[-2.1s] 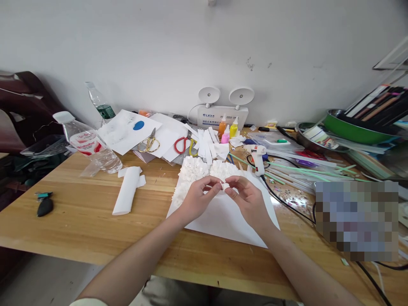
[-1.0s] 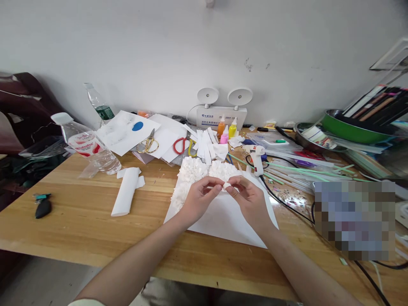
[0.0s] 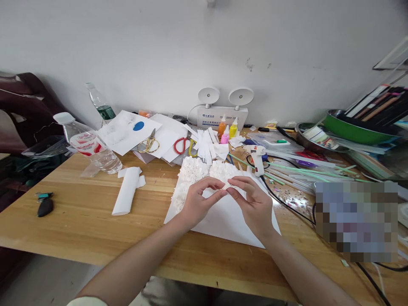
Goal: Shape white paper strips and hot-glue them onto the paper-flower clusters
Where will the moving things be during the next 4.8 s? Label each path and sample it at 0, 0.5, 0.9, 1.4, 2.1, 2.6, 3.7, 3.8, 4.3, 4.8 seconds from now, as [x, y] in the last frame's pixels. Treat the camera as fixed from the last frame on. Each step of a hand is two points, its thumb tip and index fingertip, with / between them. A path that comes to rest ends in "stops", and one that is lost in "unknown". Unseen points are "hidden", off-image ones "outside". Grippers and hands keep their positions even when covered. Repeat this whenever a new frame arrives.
white hot glue gun: [258, 156] [258, 156] [258, 156] [257, 155] [273, 161] [251, 187] stops
small folded white paper piece: [226, 186] [227, 188] [224, 185] [218, 184] [205, 168] [205, 180] stops
left hand: [226, 191]/[225, 189] [227, 194]/[224, 191] [224, 189]/[222, 187] [219, 186]/[214, 187] [204, 172]/[203, 171] [203, 180]/[202, 180] [206, 183]/[205, 185] stops
right hand: [230, 190]/[228, 183] [230, 190]/[227, 184] [229, 189]/[228, 186] [253, 162]/[260, 160] [256, 166]/[254, 170] [238, 197]/[240, 208] [237, 198]/[243, 210] [238, 198]/[244, 210] [237, 197]/[244, 210] [236, 200]/[242, 208]

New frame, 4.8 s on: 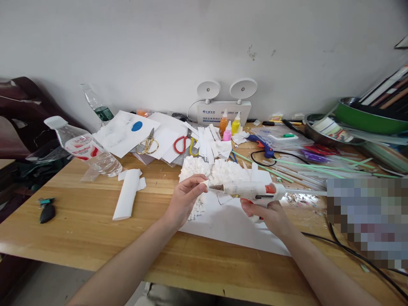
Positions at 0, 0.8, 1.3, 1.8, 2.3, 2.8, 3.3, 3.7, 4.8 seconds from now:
white hot glue gun: [254, 191] [255, 189] [269, 163] [266, 159] [264, 155] stops
small folded white paper piece: [207, 184] [207, 183] [198, 172] [192, 172] [203, 181] [197, 205] [205, 209] [206, 207] [209, 203]
left hand: [205, 184]/[206, 185] [205, 185]/[205, 187] [198, 180]/[198, 181] [192, 177]/[192, 177] [201, 185]/[203, 183] [195, 205]/[196, 204] [204, 209]/[204, 210] [208, 207]/[209, 209] [209, 206]/[208, 203]
right hand: [241, 203]/[247, 211] [241, 200]/[247, 208] [258, 169]/[257, 168] unknown

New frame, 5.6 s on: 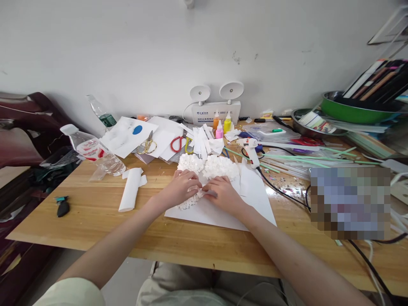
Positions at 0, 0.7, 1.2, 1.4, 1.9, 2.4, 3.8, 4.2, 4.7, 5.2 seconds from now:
white paper strip: [244, 179] [244, 179] [244, 179] [244, 179] [244, 178] [244, 178] [211, 190] stops
left hand: [198, 189]/[201, 191] [197, 189]/[200, 189] [199, 192]/[202, 191] [199, 192]/[201, 192] [192, 171]/[197, 173] [205, 196]/[205, 194] [203, 186]/[202, 189] [208, 196]/[209, 187] [205, 190]/[206, 188] [205, 188]/[205, 193]
right hand: [204, 195]/[203, 193] [205, 194]/[205, 194] [203, 194]/[205, 196] [203, 194]/[204, 197] [216, 184]/[218, 186] [248, 163]/[248, 165] [216, 190]/[211, 185] [211, 192]/[207, 187] [212, 188]/[211, 188] [211, 189]/[211, 191]

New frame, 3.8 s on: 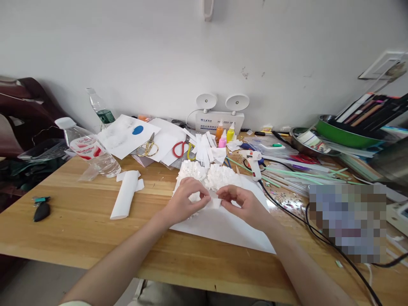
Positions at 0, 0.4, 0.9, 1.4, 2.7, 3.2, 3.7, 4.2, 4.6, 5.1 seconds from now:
left hand: [210, 197]/[208, 200] [215, 209]/[215, 198] [212, 201]/[211, 199] [211, 199]/[210, 204] [209, 199]/[212, 202] [208, 201]/[212, 203] [210, 199]/[214, 202] [210, 201]/[214, 200] [210, 200]/[214, 204] [216, 203]/[215, 203]
right hand: [223, 202]/[217, 196] [218, 204]/[213, 198] [218, 199]/[216, 199] [217, 200]/[217, 203] [213, 204]/[213, 205] [213, 202]/[215, 204] [214, 200]/[213, 198] [214, 199]/[213, 197] stops

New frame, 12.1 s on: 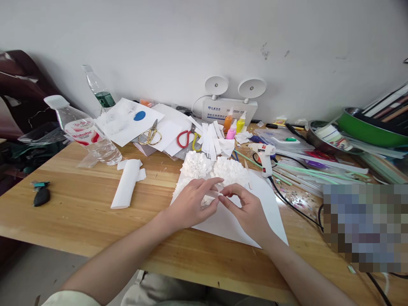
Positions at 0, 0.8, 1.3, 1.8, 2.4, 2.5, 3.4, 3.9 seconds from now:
left hand: [216, 200]/[223, 182] [215, 193]/[216, 196] [218, 194]/[220, 196] [216, 196]/[222, 197] [220, 193]/[225, 191] [219, 191]/[223, 191] [218, 193]/[221, 194] [216, 191]/[218, 193]

